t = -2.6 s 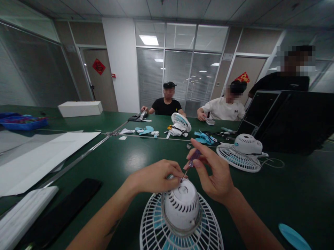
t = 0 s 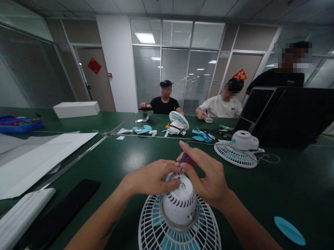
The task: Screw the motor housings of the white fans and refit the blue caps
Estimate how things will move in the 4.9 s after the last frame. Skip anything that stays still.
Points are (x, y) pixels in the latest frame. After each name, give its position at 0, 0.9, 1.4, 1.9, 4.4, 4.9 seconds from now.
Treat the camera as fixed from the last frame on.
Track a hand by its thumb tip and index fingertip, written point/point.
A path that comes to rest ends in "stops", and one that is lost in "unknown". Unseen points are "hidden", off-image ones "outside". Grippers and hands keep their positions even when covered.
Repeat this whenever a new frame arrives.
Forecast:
purple-handled screwdriver: (184, 162) (185, 161) (189, 161) (185, 163) (226, 210) (226, 210)
round blue cap: (290, 231) (290, 231) (290, 231) (290, 231) (251, 199) (180, 183)
left hand: (179, 183)/(182, 184) (182, 180)/(182, 179) (181, 180)/(183, 180) (184, 179)/(182, 179) (184, 180)/(186, 179) (182, 189)/(178, 178)
right hand: (183, 164)/(176, 143) (187, 159)/(184, 149) (189, 161)/(188, 147) (189, 163)/(178, 146) (249, 203)/(256, 179) (176, 195)/(178, 154)

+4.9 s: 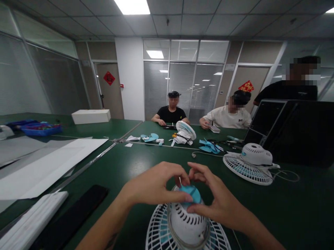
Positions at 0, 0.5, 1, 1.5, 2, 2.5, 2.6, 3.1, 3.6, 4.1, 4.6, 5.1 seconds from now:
white fan with blue blades: (188, 229) (192, 226) (194, 229) (194, 229) (194, 231) (196, 229) (196, 229) (196, 230) (195, 233) (194, 230) (193, 232) (194, 237)
round blue cap: (190, 195) (191, 196) (192, 199) (190, 198) (193, 203) (195, 202) (193, 202) (191, 197) (192, 200) (195, 201) (194, 198) (192, 197)
left hand: (193, 202)/(189, 190) (192, 194)/(197, 196) (193, 196)/(202, 198) (189, 195)/(195, 199) (189, 202)/(192, 208) (191, 193)/(203, 210) (191, 190)/(199, 209) (198, 191)/(189, 191) (195, 197)/(197, 197) (197, 195)/(207, 204) (204, 197)/(198, 196) (197, 194)/(192, 195)
right hand: (186, 208)/(187, 165) (195, 231)/(183, 172) (198, 231)/(181, 179) (197, 230)/(181, 179) (199, 234)/(181, 178) (203, 234)/(183, 177) (201, 232)/(183, 178) (200, 230)/(183, 184) (200, 232)/(182, 180) (201, 228)/(184, 179) (198, 228)/(189, 194) (196, 228)/(189, 196)

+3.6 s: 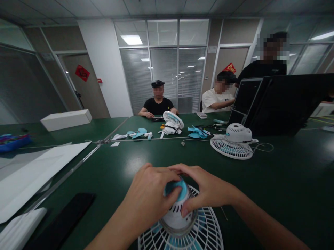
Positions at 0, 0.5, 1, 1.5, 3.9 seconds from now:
left hand: (179, 187)/(182, 185) (181, 184)/(190, 190) (188, 185)/(183, 184) (182, 183)/(177, 184) (178, 184)/(180, 176)
right hand: (184, 219)/(166, 172) (186, 215)/(168, 170) (182, 216)/(174, 184) (181, 216)/(174, 187) unknown

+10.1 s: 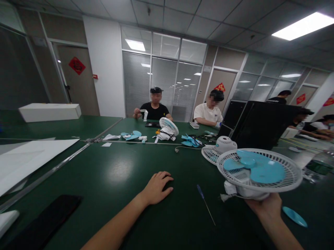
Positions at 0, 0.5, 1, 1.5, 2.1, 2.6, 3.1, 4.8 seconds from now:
white fan with blue blades: (258, 176) (279, 180) (232, 193) (177, 208) (170, 215) stops
left hand: (172, 189)/(174, 181) (172, 190)/(174, 181) (172, 189)/(174, 181) (158, 161)/(164, 165) (158, 163)/(163, 165) (158, 163)/(162, 165) (159, 164)/(162, 166) (174, 221)/(187, 179)
right hand: (261, 182)/(254, 172) (287, 187)/(275, 180) unknown

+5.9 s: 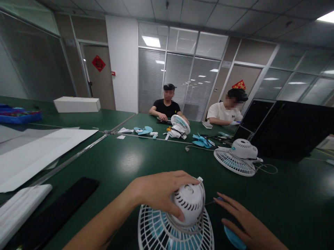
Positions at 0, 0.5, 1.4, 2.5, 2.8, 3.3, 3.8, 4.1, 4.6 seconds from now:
purple-handled screwdriver: (214, 201) (218, 193) (209, 161) (207, 162) (205, 162) (210, 164) (210, 166) (213, 168) (214, 168)
left hand: (185, 221)/(203, 184) (181, 219)/(197, 180) (190, 224)/(198, 183) (195, 223)/(201, 184) (194, 222)/(200, 184) (203, 186)/(206, 190) (198, 188)/(206, 190) stops
right hand: (223, 220)/(215, 203) (225, 194)/(222, 195) (211, 155)/(212, 140) (204, 160)/(211, 147) (206, 159)/(209, 145) (206, 162)/(211, 152) (210, 163)/(206, 151) (211, 163)/(210, 154) (217, 163)/(213, 151)

